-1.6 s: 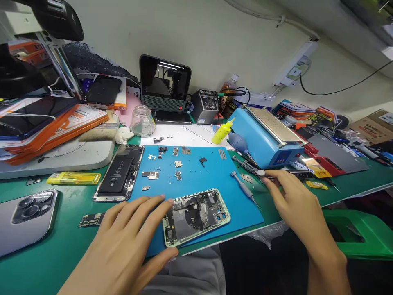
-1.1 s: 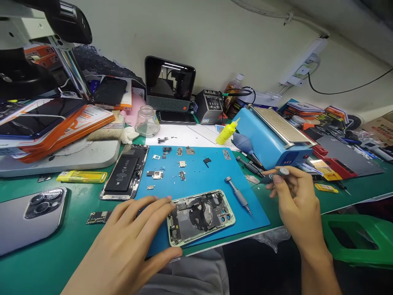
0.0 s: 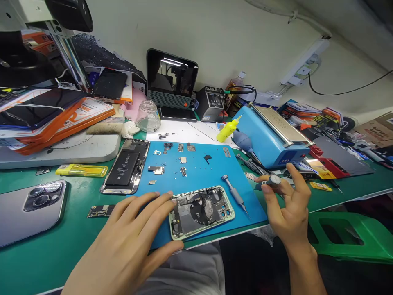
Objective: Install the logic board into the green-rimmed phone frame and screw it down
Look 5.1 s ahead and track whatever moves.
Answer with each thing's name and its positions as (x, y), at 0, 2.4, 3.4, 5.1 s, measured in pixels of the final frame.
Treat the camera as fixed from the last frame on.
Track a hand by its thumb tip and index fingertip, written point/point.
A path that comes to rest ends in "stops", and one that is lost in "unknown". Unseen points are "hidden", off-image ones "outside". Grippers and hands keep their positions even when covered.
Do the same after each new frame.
gray precision screwdriver: (270, 182) (269, 171) (258, 174) hidden
gray precision screwdriver: (252, 166) (252, 166) (252, 166) (246, 160)
right hand: (261, 185)/(284, 162) (260, 170)/(270, 162) (253, 171)/(264, 153) (238, 164)/(242, 156)

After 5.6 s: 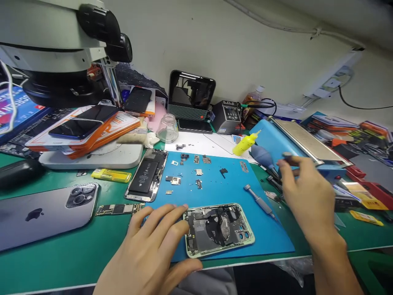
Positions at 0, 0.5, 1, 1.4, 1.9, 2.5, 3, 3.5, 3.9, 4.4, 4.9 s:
gray precision screwdriver: (287, 161) (232, 174) (218, 216) (216, 214) (217, 216) (210, 202) (196, 202) (192, 202) (188, 206) (195, 206) (207, 207)
green-rimmed phone frame: (219, 229) (219, 229) (214, 228) (214, 231) (214, 231) (213, 232) (213, 233) (216, 233) (214, 232) (207, 235) (208, 232)
left hand: (198, 256)/(185, 230) (204, 258)/(192, 227) (185, 234)/(190, 225) (178, 230)/(190, 225) (179, 232)/(191, 225) (176, 234)/(186, 225) (177, 234)/(186, 226) (181, 231)/(187, 224) (179, 231)/(186, 225) (192, 258)/(180, 238) (186, 255)/(173, 234)
right hand: (271, 160)/(276, 158) (231, 170)/(231, 159) (215, 202)/(227, 176) (213, 206)/(226, 181) (218, 207)/(228, 181) (193, 204)/(208, 182) (193, 214)/(199, 182) (197, 200)/(184, 183) (196, 200)/(182, 189) (198, 202)/(187, 191) (203, 209)/(206, 186)

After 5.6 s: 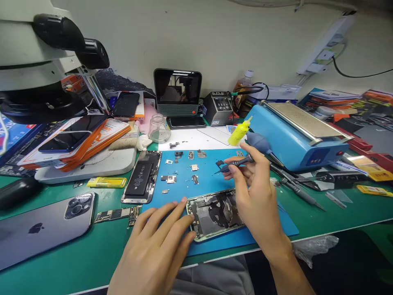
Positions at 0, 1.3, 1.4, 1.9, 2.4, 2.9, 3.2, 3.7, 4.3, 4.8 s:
gray precision screwdriver: (235, 165) (212, 205) (214, 205) (212, 206) (212, 205) (206, 194) (205, 194) (200, 197) (191, 201) (192, 203)
green-rimmed phone frame: (220, 214) (212, 213) (212, 212) (211, 211) stops
right hand: (231, 165)/(236, 146) (215, 203)/(223, 174) (218, 203)/(226, 174) (215, 202)/(225, 175) (213, 202)/(223, 173) (200, 199)/(205, 168) (196, 202)/(200, 172) unknown

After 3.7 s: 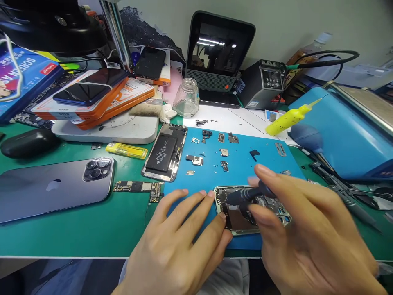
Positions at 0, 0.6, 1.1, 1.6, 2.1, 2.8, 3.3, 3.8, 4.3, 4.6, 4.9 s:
gray precision screwdriver: (252, 195) (247, 200) (247, 202) (253, 200) (247, 188) (302, 166) (290, 208) (278, 213) stops
left hand: (220, 225)/(224, 216) (217, 224)/(225, 216) (215, 224)/(223, 216) (216, 226)/(224, 216) (216, 226)/(223, 218) (202, 217)/(222, 211) (226, 225)/(225, 215) (218, 220)/(222, 214) (214, 219)/(223, 213) (213, 216)/(222, 210) (213, 219)/(223, 212)

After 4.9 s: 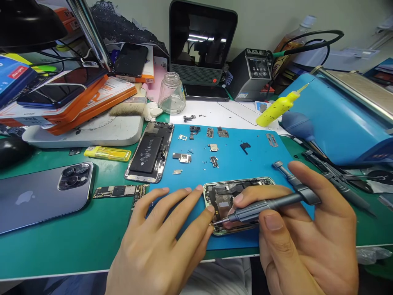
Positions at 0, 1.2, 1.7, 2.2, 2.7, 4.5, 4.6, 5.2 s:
gray precision screwdriver: (266, 206) (263, 205) (261, 205) (260, 207) hidden hidden (243, 214) (246, 218)
green-rimmed phone frame: (241, 206) (240, 206) (240, 206) (239, 205) (240, 205) (240, 206) (241, 207) (239, 217)
left hand: (200, 218)/(212, 209) (198, 219)/(210, 207) (206, 221)/(211, 209) (210, 221)/(212, 209) (206, 218)/(209, 205) (197, 213)/(207, 206) (198, 214)/(209, 207) (203, 239)/(218, 224)
right hand: (261, 200)/(290, 162) (258, 200)/(287, 163) (251, 200)/(281, 161) (248, 204)/(278, 163) unknown

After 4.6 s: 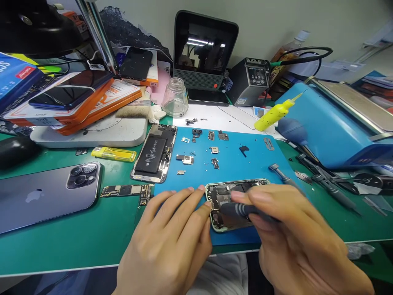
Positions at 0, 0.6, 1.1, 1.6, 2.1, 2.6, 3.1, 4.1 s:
gray precision screwdriver: (246, 211) (248, 214) (337, 163) (307, 165) (264, 208) (264, 209) (263, 209) (288, 231)
green-rimmed phone frame: (242, 206) (239, 216) (247, 208) (247, 203) (248, 205) (246, 203) stops
left hand: (202, 213)/(211, 206) (206, 236)/(219, 222) (214, 227)/(215, 217) (208, 226)/(217, 212) (221, 231)/(226, 210) (218, 232)/(222, 214) (217, 231)/(224, 211) (217, 225)/(211, 196)
right hand: (238, 202)/(255, 187) (235, 211)/(239, 200) (328, 156)/(360, 137) (308, 160)/(315, 140) (265, 194)/(271, 163) (265, 197)/(275, 166) (259, 198)/(270, 166) (242, 230)/(257, 195)

